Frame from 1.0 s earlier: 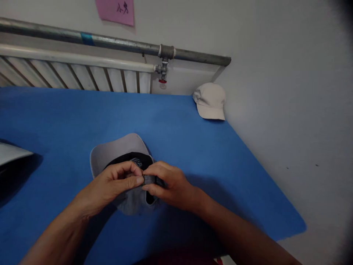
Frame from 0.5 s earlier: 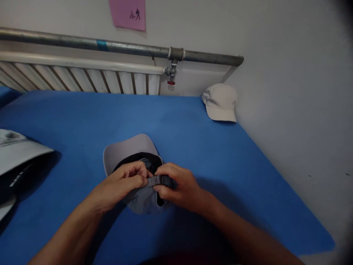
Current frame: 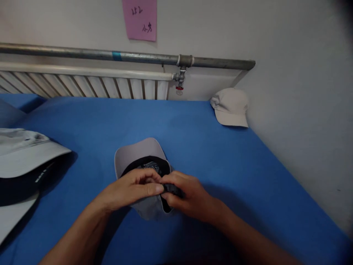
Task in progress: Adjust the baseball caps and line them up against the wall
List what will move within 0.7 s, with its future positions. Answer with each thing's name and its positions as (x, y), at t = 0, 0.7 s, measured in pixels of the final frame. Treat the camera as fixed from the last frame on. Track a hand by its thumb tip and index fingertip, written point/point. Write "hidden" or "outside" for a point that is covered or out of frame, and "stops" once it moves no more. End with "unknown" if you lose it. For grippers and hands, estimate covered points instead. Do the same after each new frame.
right hand: (165, 193)/(158, 186) (170, 182)/(167, 179)

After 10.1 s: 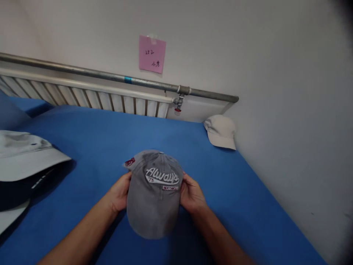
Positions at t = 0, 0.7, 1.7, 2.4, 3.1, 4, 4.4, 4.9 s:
gray baseball cap with Always logo: (154, 191) (155, 196) (155, 192) (156, 196) (157, 196) (157, 201) (159, 203) (160, 212)
right hand: (176, 175)/(176, 169) (177, 175)/(177, 171) (160, 190)/(159, 185) (160, 189)/(161, 190) (157, 195)/(156, 191) (160, 195)/(159, 196) (186, 186)/(183, 179) (194, 215)/(189, 208)

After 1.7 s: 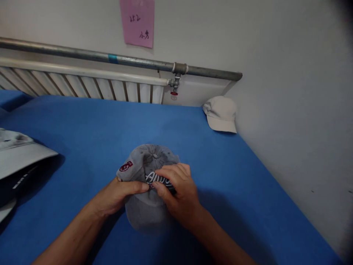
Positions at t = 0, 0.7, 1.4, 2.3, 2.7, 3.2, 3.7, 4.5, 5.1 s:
gray baseball cap with Always logo: (149, 184) (152, 187) (152, 187) (153, 192) (156, 194) (157, 203) (155, 203) stops
left hand: (149, 186)/(152, 170) (149, 185)/(153, 177) (145, 193)/(146, 189) (153, 183)/(157, 174) (150, 179)/(153, 167) (147, 197)/(150, 181) (145, 198)/(148, 178) (143, 196)/(146, 180) (141, 197)/(144, 179)
right hand: (154, 182)/(154, 176) (155, 180)/(156, 181) (152, 187)/(151, 183) (156, 186)/(154, 187) (184, 175)/(180, 167) (194, 203)/(188, 195) (191, 214)/(184, 206) (188, 218)/(182, 214) (187, 218)/(181, 216)

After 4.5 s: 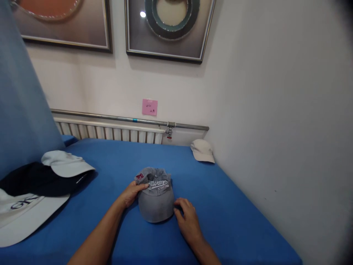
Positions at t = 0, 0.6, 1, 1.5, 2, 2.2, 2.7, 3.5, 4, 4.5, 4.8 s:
gray baseball cap with Always logo: (156, 193) (154, 193) (155, 193) (155, 194) (154, 194) (154, 194) (154, 195) (152, 199) stops
left hand: (150, 184)/(151, 180) (149, 185)/(150, 180) (149, 185)/(150, 180) (149, 185)/(150, 181) (148, 184)/(148, 181) (148, 184)/(149, 181) (150, 186)/(151, 184) (150, 186)/(151, 184) (149, 190)/(150, 183) stops

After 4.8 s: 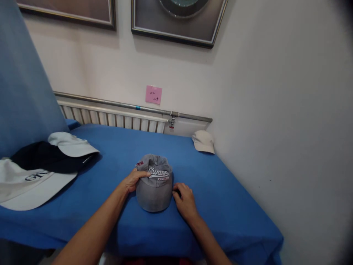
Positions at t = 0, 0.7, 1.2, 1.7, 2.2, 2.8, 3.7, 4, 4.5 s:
gray baseball cap with Always logo: (154, 182) (154, 183) (156, 186) (153, 194) stops
left hand: (151, 174)/(152, 166) (151, 176)/(151, 167) (154, 181)/(154, 170) (155, 193)/(154, 185) stops
right hand: (175, 191)/(173, 192) (175, 191)/(172, 192) (178, 188)/(174, 188) (169, 201)/(159, 190) (166, 201)/(155, 191) (165, 202)/(155, 192) (161, 200)/(151, 190) stops

